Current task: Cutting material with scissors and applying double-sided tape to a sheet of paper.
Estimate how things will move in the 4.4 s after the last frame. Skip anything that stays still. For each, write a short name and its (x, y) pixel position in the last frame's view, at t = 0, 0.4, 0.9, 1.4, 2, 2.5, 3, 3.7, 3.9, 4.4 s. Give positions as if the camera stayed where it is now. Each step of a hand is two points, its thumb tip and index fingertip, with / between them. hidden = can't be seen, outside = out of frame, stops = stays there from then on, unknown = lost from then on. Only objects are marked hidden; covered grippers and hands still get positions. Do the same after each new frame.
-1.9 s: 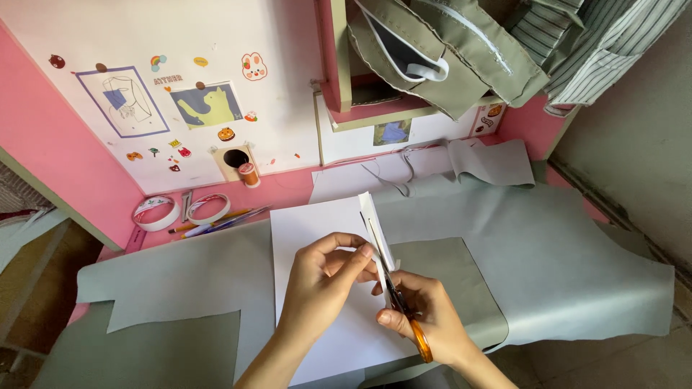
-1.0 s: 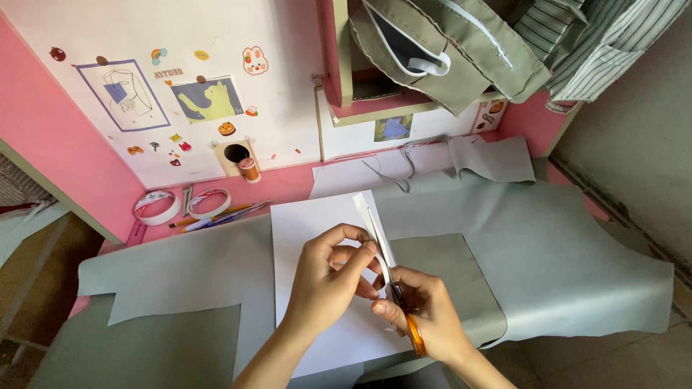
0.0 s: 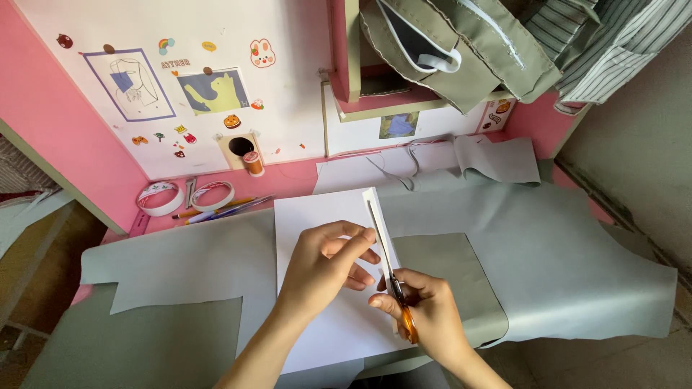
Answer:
orange-handled scissors: (396, 283) (391, 290) (389, 294) (393, 289) (392, 283) (404, 266) (374, 276) (453, 251) stops
white double-sided tape strip: (377, 238) (371, 240) (366, 240) (379, 260) (380, 261) (360, 266) (346, 244) (362, 235) (363, 240) (354, 272)
white double-sided tape strip: hidden hidden hidden hidden hidden (396, 221) (363, 181) (305, 137) (301, 160) (296, 170)
left hand: (374, 231)/(375, 248) (353, 216)/(354, 219) (347, 217)/(346, 222) (371, 237)/(373, 246) (372, 235)/(373, 245) (352, 239)/(353, 252) (344, 246)/(361, 188) (314, 224)/(282, 150) (318, 229)/(289, 157) (305, 257)/(270, 181)
right hand: (370, 299)/(386, 303) (365, 308)/(381, 308) (369, 312)/(373, 302) (375, 305)/(378, 295) (367, 296)/(380, 296) (376, 277)/(389, 272) (357, 291)/(381, 275) (456, 266)/(473, 258) (474, 252)/(480, 269) (400, 295)/(400, 301)

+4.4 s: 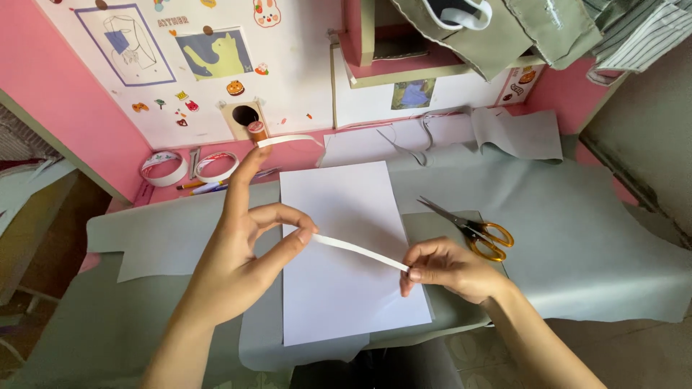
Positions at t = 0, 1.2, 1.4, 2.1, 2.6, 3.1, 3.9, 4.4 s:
white double-sided tape strip: (360, 251) (353, 325) (352, 304) (347, 297) (353, 300) (354, 306) stops
white double-sided tape strip: (297, 137) (270, 244) (261, 242) (267, 231) (272, 231) stops
left hand: (307, 234)/(269, 150) (304, 338)/(251, 271) (307, 335)/(256, 275) (287, 301)/(242, 250) (292, 305)/(263, 248) (293, 307)/(263, 248) (295, 313)/(267, 251) (296, 314)/(269, 252)
right hand: (408, 275)/(407, 281) (407, 308)/(415, 316) (407, 297)/(414, 308) (405, 292)/(409, 290) (412, 292)/(417, 301) (416, 300)/(420, 311) stops

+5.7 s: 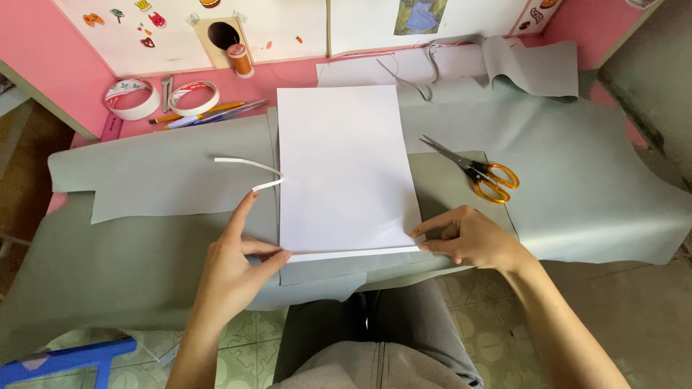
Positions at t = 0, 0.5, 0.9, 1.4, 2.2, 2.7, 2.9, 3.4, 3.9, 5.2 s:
left hand: (289, 255)/(258, 190) (290, 257)/(258, 191) (291, 259)/(263, 190) (290, 261)/(271, 193) (287, 260)/(281, 198) (284, 260)/(282, 202) (288, 263)/(279, 204) (289, 262)/(275, 209) (288, 262)/(272, 214) (243, 240)/(224, 201)
right hand: (422, 248)/(411, 244) (421, 247)/(412, 242) (422, 248)/(410, 241) (422, 247)/(412, 244) (421, 248)/(413, 244) (421, 247)/(412, 243) (432, 231)/(426, 220) (321, 307)/(343, 251) (393, 285)/(433, 250) (265, 314)/(279, 256)

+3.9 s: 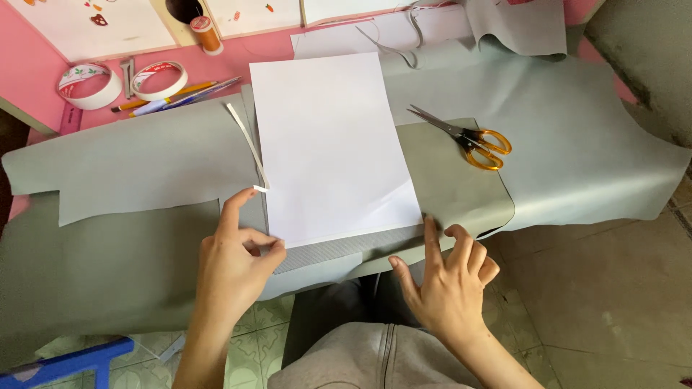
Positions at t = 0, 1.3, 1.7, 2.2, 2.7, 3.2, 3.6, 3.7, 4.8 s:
white sheet of paper: (333, 148) (333, 148) (333, 148) (333, 148) (333, 148) (346, 145) (344, 147) (342, 145) (264, 128)
white double-sided tape strip: (252, 147) (230, 144) (228, 147) (252, 150) (227, 153) (308, 174) (299, 185) (293, 174) (147, 160)
left hand: (280, 245)/(258, 196) (229, 226)/(204, 186) (233, 232)/(211, 188) (273, 251)/(276, 196) (266, 252)/(226, 187) (251, 241)/(287, 219) (250, 235)/(269, 228) (268, 221)/(262, 218) (268, 194)/(174, 157)
right hand: (392, 259)/(431, 220) (261, 301)/(270, 240) (266, 315)/(258, 262) (322, 248)/(313, 226) (309, 241)/(313, 218) (310, 239)/(316, 222) (311, 231)/(310, 220) (316, 227)/(308, 214) (491, 152)/(483, 132)

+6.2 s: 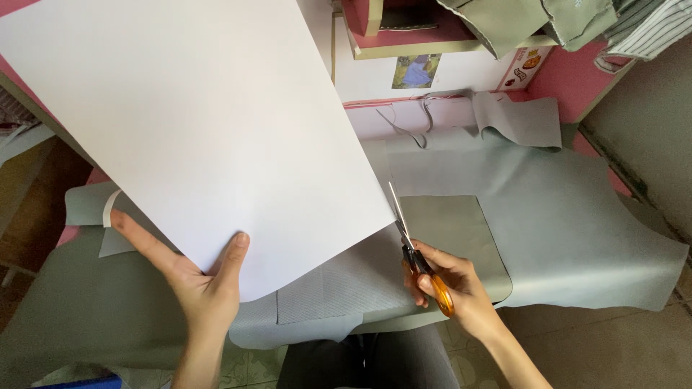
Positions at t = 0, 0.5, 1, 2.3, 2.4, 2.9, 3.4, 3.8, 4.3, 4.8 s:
orange-handled scissors: (415, 257) (412, 257) (411, 257) (428, 233) (431, 231) (394, 245) (421, 268) (404, 299) stops
white sheet of paper: (200, 124) (199, 127) (200, 129) (266, 170) (269, 176) (335, 325) (338, 333) (343, 340) (343, 344) (340, 345)
white double-sided tape strip: (109, 202) (110, 206) (112, 204) (186, 230) (179, 238) (142, 100) (282, 186) (336, 198) (334, 195) (326, 189)
left hand: (237, 234)/(117, 222) (239, 236)/(122, 221) (238, 234)/(121, 217) (295, 257)/(190, 246) (289, 262)/(180, 261) (317, 245)/(231, 159) (357, 262)/(303, 167) (363, 268)/(310, 170) (362, 271)/(314, 171) (357, 271)/(314, 171)
right hand: (422, 282)/(406, 244) (419, 281)/(405, 243) (420, 283)/(406, 243) (391, 237)/(409, 237) (391, 232)/(408, 224) (367, 278)/(374, 253) (414, 297)/(398, 266) (416, 324)/(372, 288) (403, 326)/(369, 287) (409, 324)/(372, 282)

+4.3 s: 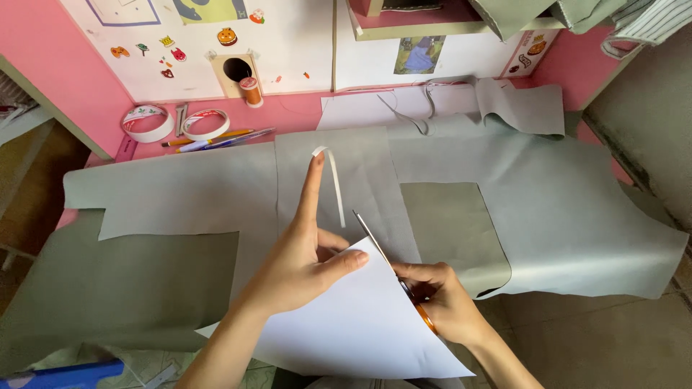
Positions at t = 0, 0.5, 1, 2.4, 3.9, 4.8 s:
orange-handled scissors: (402, 283) (400, 282) (401, 283) (404, 286) (442, 213) (485, 199)
white sheet of paper: (344, 327) (341, 328) (342, 331) (343, 335) (314, 246) (314, 246)
white double-sided tape strip: (336, 178) (328, 172) (329, 166) (334, 158) (396, 154) (259, 69)
left hand: (364, 255)/(316, 154) (358, 255)/(316, 154) (361, 261)/(319, 156) (366, 263)/(329, 159) (417, 209)/(388, 117) (296, 129)/(235, 59)
right hand: (403, 311)/(370, 272) (410, 310)/(373, 268) (389, 306)/(369, 262) (382, 308)/(369, 268) (453, 236)/(450, 200) (426, 232)/(429, 199)

